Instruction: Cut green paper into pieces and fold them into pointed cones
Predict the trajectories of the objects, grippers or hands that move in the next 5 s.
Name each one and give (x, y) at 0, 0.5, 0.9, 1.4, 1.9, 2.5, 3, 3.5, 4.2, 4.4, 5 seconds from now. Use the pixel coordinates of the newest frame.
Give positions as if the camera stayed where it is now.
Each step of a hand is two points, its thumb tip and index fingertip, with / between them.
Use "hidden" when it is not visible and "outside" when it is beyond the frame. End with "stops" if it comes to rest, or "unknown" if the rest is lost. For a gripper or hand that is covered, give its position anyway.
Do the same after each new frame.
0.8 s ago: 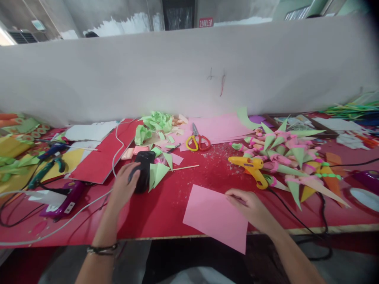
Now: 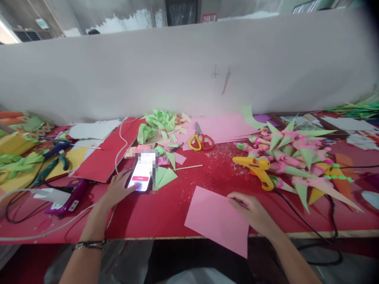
pink paper sheet: (217, 219) (213, 233) (212, 223) (214, 222) (199, 215) (206, 200) (207, 210) (207, 208) (213, 192) (216, 194) (218, 198)
left hand: (139, 183)/(133, 171) (193, 205)/(197, 205) (173, 195)/(173, 203) (198, 204)/(191, 214) (179, 195)/(176, 211) (191, 206)/(192, 202) (216, 224)/(211, 213) (211, 217)/(213, 211) (182, 173)/(183, 156) (193, 165)/(193, 160) (203, 169)/(194, 184)
right hand: (228, 199)/(227, 206) (213, 206)/(211, 213) (216, 200)/(216, 209) (216, 199)/(213, 206) (230, 191)/(229, 198) (219, 181)/(215, 187) (199, 228)/(204, 210) (207, 225)/(200, 206) (228, 187)/(221, 189) (228, 186)/(221, 192) (238, 175)/(233, 187)

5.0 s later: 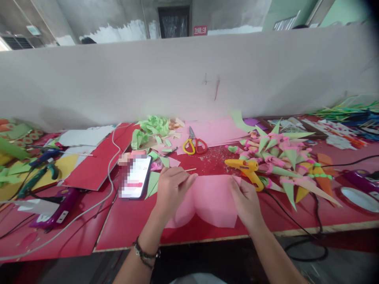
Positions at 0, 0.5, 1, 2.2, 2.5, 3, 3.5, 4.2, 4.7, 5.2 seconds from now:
pink paper sheet: (210, 200) (210, 204) (213, 199) (222, 203) (208, 208) (206, 211) (205, 207) stops
pink paper half sheet: hidden hidden (178, 195) (168, 165) (166, 159) (177, 150) stops
left hand: (195, 173)/(187, 188) (188, 171)/(186, 186) (170, 180)/(168, 179) unknown
right hand: (228, 178)/(224, 189) (226, 180)/(217, 182) (228, 182)/(225, 191) (239, 188)/(234, 192) (220, 189)/(217, 191) (219, 188)/(217, 175) (224, 214)/(217, 218) (208, 199)/(210, 204) (205, 196)/(210, 202) (205, 196)/(210, 201)

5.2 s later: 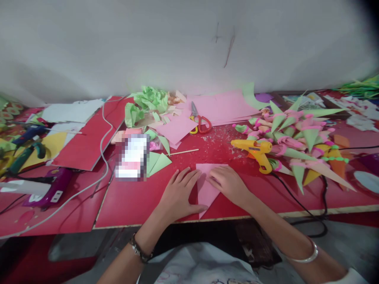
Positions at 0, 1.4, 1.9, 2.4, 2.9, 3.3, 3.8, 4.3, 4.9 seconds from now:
pink paper sheet: (207, 186) (211, 183) (211, 183) (211, 184) (209, 180) (209, 176) (219, 189) (211, 193) (203, 198)
left hand: (206, 209)/(202, 173) (200, 219)/(205, 186) (200, 219)/(205, 185) (200, 220)/(205, 185) (209, 215)/(209, 184) (202, 193)/(204, 182) (193, 188)/(200, 188) (197, 188)/(205, 183) (194, 210)/(200, 206)
right hand: (206, 177)/(211, 183) (220, 222)/(208, 218) (220, 222)/(207, 210) (238, 188)/(231, 179) (223, 185)/(216, 178) (217, 192)/(209, 178) (231, 186)/(225, 180) (234, 192)/(220, 186) (217, 207)/(206, 200)

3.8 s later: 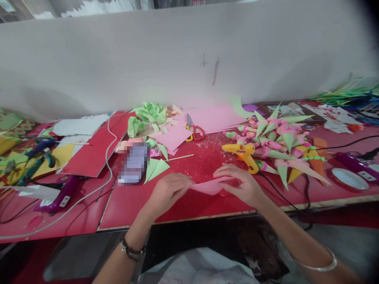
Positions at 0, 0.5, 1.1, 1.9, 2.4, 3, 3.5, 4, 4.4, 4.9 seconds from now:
pink paper sheet: (210, 186) (204, 190) (199, 198) (196, 188) (195, 189) (197, 188) (195, 188) (195, 188) (196, 189) (194, 192)
left hand: (187, 186)/(194, 186) (192, 186)/(198, 182) (190, 209)/(195, 205) (187, 204)/(184, 204) (183, 200)/(175, 208) (180, 205)/(194, 199) (175, 214)/(188, 204) (177, 217)/(187, 205) (170, 216)/(182, 208) (174, 222)/(184, 208)
right hand: (220, 183)/(215, 178) (222, 188)/(211, 184) (211, 206)/(202, 200) (199, 202)/(201, 201) (199, 194)/(203, 194) (198, 193)/(203, 193) (200, 193)/(199, 185) (204, 212)/(194, 202) (220, 206)/(210, 199) (201, 196)/(188, 182)

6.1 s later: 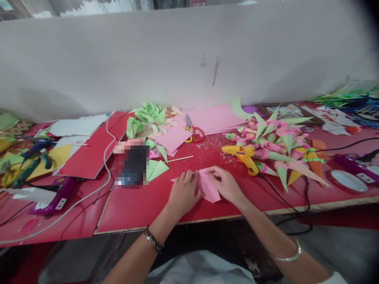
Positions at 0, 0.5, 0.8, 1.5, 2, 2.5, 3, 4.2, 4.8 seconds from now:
pink paper sheet: (204, 185) (203, 185) (204, 186) (201, 187) (203, 189) (191, 183) (192, 184) (199, 198) (200, 189)
small pink paper strip: hidden hidden hidden (215, 187) (230, 193) (186, 159) (172, 126) (177, 132) (177, 132)
left hand: (198, 189)/(198, 173) (200, 187)/(200, 178) (200, 187)/(200, 177) (200, 187)/(200, 175) (200, 187)/(199, 176) (183, 162)/(180, 171) (166, 123)/(163, 118) (187, 208)/(197, 200) (192, 199)/(192, 199)
right hand: (209, 175)/(205, 175) (210, 181)/(205, 182) (214, 183)/(209, 183) (220, 192)/(213, 195) (234, 198)/(228, 201) (201, 178)/(197, 168) (203, 187)/(200, 190) (216, 201)/(204, 202) (215, 193)/(213, 199)

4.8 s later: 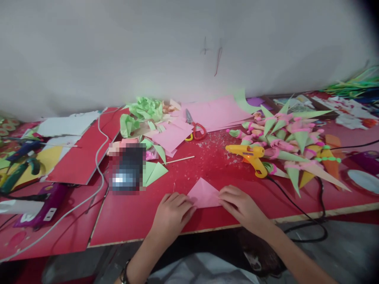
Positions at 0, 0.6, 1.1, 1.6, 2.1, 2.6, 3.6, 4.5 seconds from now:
pink paper sheet: (203, 195) (202, 193) (203, 192) (202, 193) (201, 190) (204, 194) (208, 211) (193, 195)
left hand: (193, 206)/(194, 206) (191, 197)/(185, 206) (190, 195)/(185, 202) (185, 202)/(196, 195) (185, 202)/(195, 192) (184, 203)/(194, 188) (186, 207)/(201, 196) (186, 185)/(184, 197)
right hand: (220, 199)/(217, 206) (216, 191)/(222, 202) (218, 188)/(221, 199) (217, 187)/(219, 195) (202, 211)/(188, 204) (232, 211)/(217, 204) (217, 206)/(214, 202) (205, 202)/(196, 196)

